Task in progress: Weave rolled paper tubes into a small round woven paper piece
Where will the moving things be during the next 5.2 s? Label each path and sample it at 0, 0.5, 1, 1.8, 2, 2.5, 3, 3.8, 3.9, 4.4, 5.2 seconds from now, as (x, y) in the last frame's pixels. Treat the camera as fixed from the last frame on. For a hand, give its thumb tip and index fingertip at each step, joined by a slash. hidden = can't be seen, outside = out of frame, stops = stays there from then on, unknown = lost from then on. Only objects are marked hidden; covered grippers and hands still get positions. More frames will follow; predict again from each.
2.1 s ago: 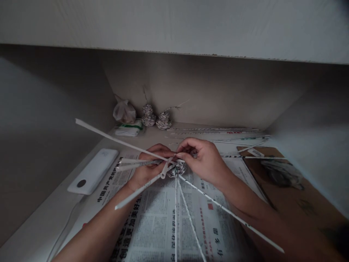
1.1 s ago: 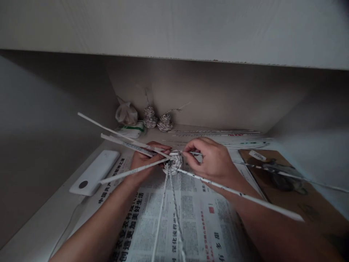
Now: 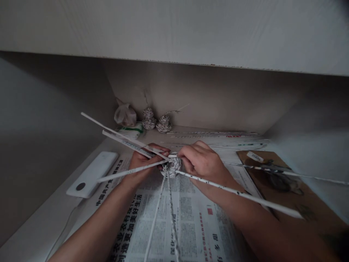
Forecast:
small round woven paper piece with tube spokes: (172, 166) (172, 166) (169, 166) (170, 168) (170, 168) (172, 171) (170, 175) (170, 183) (170, 187) (177, 190) (173, 196)
left hand: (169, 153)/(168, 151) (171, 153)/(168, 153) (168, 153)/(166, 153) (170, 155)/(167, 155) (171, 156)/(167, 155) (170, 159)/(171, 160) (167, 161)/(169, 162) (171, 168)/(175, 170) (172, 171)/(176, 173) (179, 175)/(178, 177) (176, 183)/(179, 181)
right hand: (187, 157)/(181, 163) (186, 159)/(179, 153) (184, 158)/(182, 160) (183, 158)/(182, 162) (183, 158)/(181, 163) (178, 163)/(175, 162) (175, 163)/(175, 165) (171, 182)/(175, 177) (173, 184)/(177, 180) (183, 181)/(187, 178) (180, 181)/(184, 185)

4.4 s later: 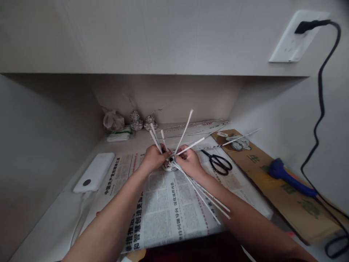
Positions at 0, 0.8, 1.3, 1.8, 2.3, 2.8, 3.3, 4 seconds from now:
small round woven paper piece with tube spokes: (171, 164) (169, 168) (172, 169) (176, 166) (178, 154) (179, 151) (177, 161) (177, 163)
left hand: (170, 153)/(169, 155) (169, 159)/(171, 157) (173, 160)/(174, 159) (172, 156)/(175, 156) (174, 149)/(176, 149) (174, 146)/(176, 146) (173, 154)/(176, 153) (178, 155)/(176, 153)
right hand: (174, 156)/(177, 154) (171, 156)/(175, 159) (175, 153)/(176, 156) (177, 151)/(178, 155) (179, 154)/(180, 147) (179, 157)/(180, 161) (180, 157)/(179, 158) (182, 148)/(186, 150)

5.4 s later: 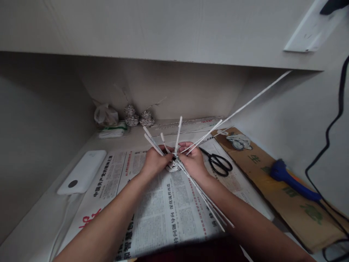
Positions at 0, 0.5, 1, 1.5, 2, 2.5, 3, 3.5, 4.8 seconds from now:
left hand: (172, 155)/(173, 151) (174, 164)/(174, 153) (173, 156)/(172, 155) (174, 158)/(172, 156) (175, 157)/(171, 156) (175, 152)/(168, 153) (169, 150)/(166, 152) (171, 154)/(169, 155) (174, 154)/(169, 154)
right hand: (178, 153)/(180, 146) (177, 154)/(180, 146) (175, 155)/(178, 147) (176, 156)/(177, 146) (177, 152)/(179, 154) (176, 152)/(177, 156) (175, 153)/(182, 162) (171, 154)/(170, 154) (172, 155)/(171, 156)

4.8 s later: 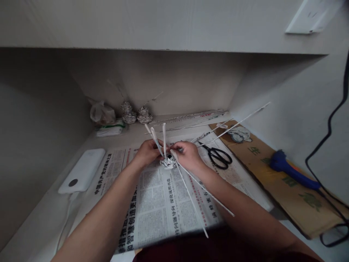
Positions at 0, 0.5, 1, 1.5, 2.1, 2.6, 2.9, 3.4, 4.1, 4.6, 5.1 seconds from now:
left hand: (172, 149)/(167, 149) (172, 154)/(168, 150) (171, 156)/(168, 156) (170, 152)/(165, 154) (170, 153)/(167, 154) (170, 153)/(166, 154) (169, 153)/(167, 153) (171, 154)/(167, 155) (173, 156)/(171, 153) (175, 157)/(172, 154) (175, 157)/(173, 155)
right hand: (171, 150)/(169, 152) (171, 149)/(169, 151) (169, 148)/(166, 151) (176, 145)/(175, 149) (179, 143)/(184, 155) (180, 143)/(187, 158) (174, 148)/(177, 153) (175, 148)/(175, 152) (173, 147)/(174, 147) (177, 146)/(176, 147) (177, 147)/(176, 148)

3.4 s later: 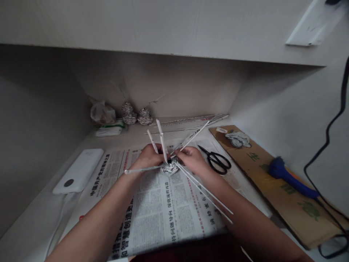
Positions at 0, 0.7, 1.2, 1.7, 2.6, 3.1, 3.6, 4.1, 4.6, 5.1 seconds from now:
right hand: (174, 151)/(175, 155) (173, 150)/(174, 150) (177, 149)/(175, 150) (176, 150)/(175, 151) (174, 152)/(176, 151) (175, 156)/(175, 156) (178, 158)/(170, 158) (177, 158)/(173, 158) (174, 153)/(175, 156) (172, 152)/(172, 153)

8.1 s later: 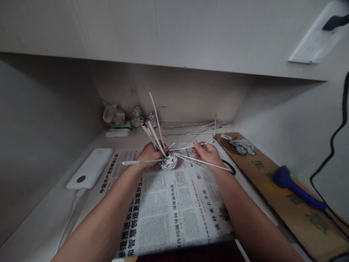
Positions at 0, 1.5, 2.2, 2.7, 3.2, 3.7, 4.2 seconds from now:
small round woven paper piece with tube spokes: (168, 161) (179, 168) stops
left hand: (169, 151)/(167, 151) (178, 158)/(177, 159) (179, 158)/(177, 159) (182, 153)/(176, 157) (177, 160)/(179, 155) (179, 162)/(180, 157) (179, 158)/(175, 159)
right hand: (192, 141)/(194, 148) (179, 156)/(184, 157) (180, 155)/(182, 155) (181, 154)/(180, 156) (181, 156)/(181, 157) (181, 155)/(181, 156) (186, 160)/(183, 159)

